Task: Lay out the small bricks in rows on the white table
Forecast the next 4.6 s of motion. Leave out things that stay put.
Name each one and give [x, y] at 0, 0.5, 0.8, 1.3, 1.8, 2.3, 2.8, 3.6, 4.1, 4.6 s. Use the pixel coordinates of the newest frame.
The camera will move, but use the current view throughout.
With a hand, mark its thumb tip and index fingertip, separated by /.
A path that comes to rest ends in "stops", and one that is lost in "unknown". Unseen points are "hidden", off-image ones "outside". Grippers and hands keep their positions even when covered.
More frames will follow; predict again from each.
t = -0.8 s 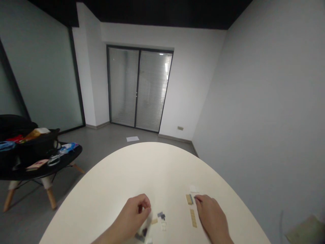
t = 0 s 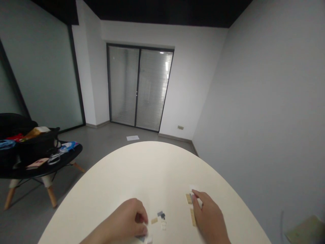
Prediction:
small dark gray brick: hidden hidden hidden [156, 217] [159, 218] [158, 216] [159, 218] [198, 203] [198, 204] [197, 206]
small white brick: [164, 226] [164, 226] [164, 226] [164, 226] [164, 226] [164, 226] [164, 226] [164, 226] [164, 227] [168, 234]
left hand: [143, 230]/[146, 227] [141, 233]/[147, 235] [140, 234]/[148, 237] [159, 219]/[152, 218] [160, 222]/[153, 219] [162, 221]/[156, 218] [161, 222]/[154, 219] [161, 217]/[155, 217] [153, 229]/[165, 222] [151, 227]/[156, 232]
right hand: [195, 196]/[192, 192] [199, 194]/[196, 192] [198, 194]/[195, 192] [165, 222]/[163, 216] [163, 223]/[157, 220] [161, 223]/[158, 219] [164, 221]/[157, 220] [201, 202]/[197, 204] [203, 206]/[196, 209] [200, 201]/[197, 201]

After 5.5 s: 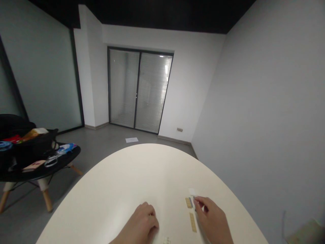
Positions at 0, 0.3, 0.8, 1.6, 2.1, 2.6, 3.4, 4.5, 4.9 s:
small dark gray brick: hidden hidden hidden hidden [160, 222] [160, 223] [198, 201] [200, 210] [202, 212]
left hand: [152, 229]/[157, 235] [151, 230]/[156, 237] [153, 227]/[155, 234] [159, 216]/[157, 222] [164, 225]/[156, 221] [162, 221]/[158, 212] [155, 212]/[155, 214] [155, 207]/[151, 214] [154, 206]/[151, 213]
right hand: [196, 200]/[194, 201] [193, 201]/[191, 203] [191, 203]/[189, 203] [166, 222]/[164, 219] [163, 226]/[159, 225] [163, 227]/[158, 224] [200, 202]/[197, 205] [201, 210]/[196, 211] [201, 210]/[198, 213]

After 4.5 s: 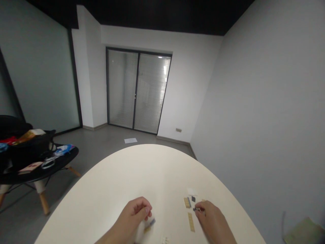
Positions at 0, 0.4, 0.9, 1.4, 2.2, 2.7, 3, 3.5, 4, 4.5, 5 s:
blue-gray narrow brick: [152, 222] [152, 222] [152, 222] [155, 222] [160, 220] [160, 224] stops
left hand: [153, 207]/[150, 215] [153, 207]/[150, 214] [152, 215]/[151, 218] [152, 227]/[155, 230] [153, 224]/[156, 225] [152, 233]/[156, 228] [152, 236]/[157, 229] [152, 235]/[158, 233] [151, 233]/[159, 233] [159, 228]/[156, 227] [158, 228]/[155, 226]
right hand: [200, 210]/[195, 211] [200, 210]/[196, 213] [200, 206]/[196, 209] [184, 210]/[180, 213] [164, 225]/[162, 227] [165, 226]/[161, 228] [165, 227]/[161, 230] [165, 228]/[161, 229] [158, 235]/[159, 227] [158, 235]/[158, 226] [158, 236]/[156, 225]

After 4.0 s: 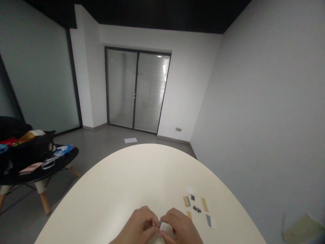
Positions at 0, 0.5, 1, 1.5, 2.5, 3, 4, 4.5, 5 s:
blue-gray narrow brick: [160, 225] [159, 226] [159, 225] [163, 222] [198, 219] stops
blue-gray flat brick: hidden hidden hidden hidden hidden hidden [147, 227] [155, 224] [155, 230]
left hand: [152, 232]/[159, 232] [160, 227]/[156, 226] [159, 227]/[155, 225] [155, 223]/[155, 225] [140, 226]/[140, 228] outside/[140, 242] [140, 227]/[144, 232] [150, 228]/[151, 225] [155, 234]/[153, 229]
right hand: [158, 234]/[160, 226] [158, 234]/[158, 225] [158, 235]/[157, 224] [167, 230]/[161, 219] [205, 222]/[195, 217] [204, 221]/[196, 215] [196, 206]/[191, 206] [163, 230]/[161, 225] unknown

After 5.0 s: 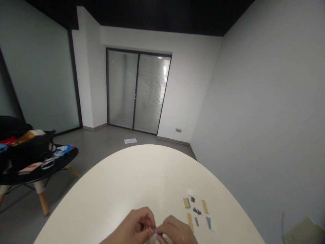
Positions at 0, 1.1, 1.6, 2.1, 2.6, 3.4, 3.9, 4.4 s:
thin gray brick: hidden hidden hidden hidden [176, 221] [201, 221] stops
left hand: [154, 236]/[152, 231] [149, 231]/[154, 232] [147, 232]/[154, 233] stops

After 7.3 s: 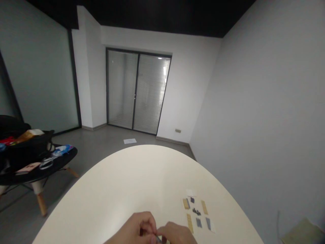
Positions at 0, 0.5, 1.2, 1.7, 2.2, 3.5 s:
blue-gray flat brick: [159, 239] [168, 232] hidden hidden hidden hidden
small tan brick: hidden hidden hidden [145, 231] [145, 231] [154, 240]
left hand: [158, 243]/[153, 237] [148, 210]/[146, 211] [143, 224]/[146, 227] [137, 238]/[145, 235] [138, 240]/[135, 238] outside/[151, 234]

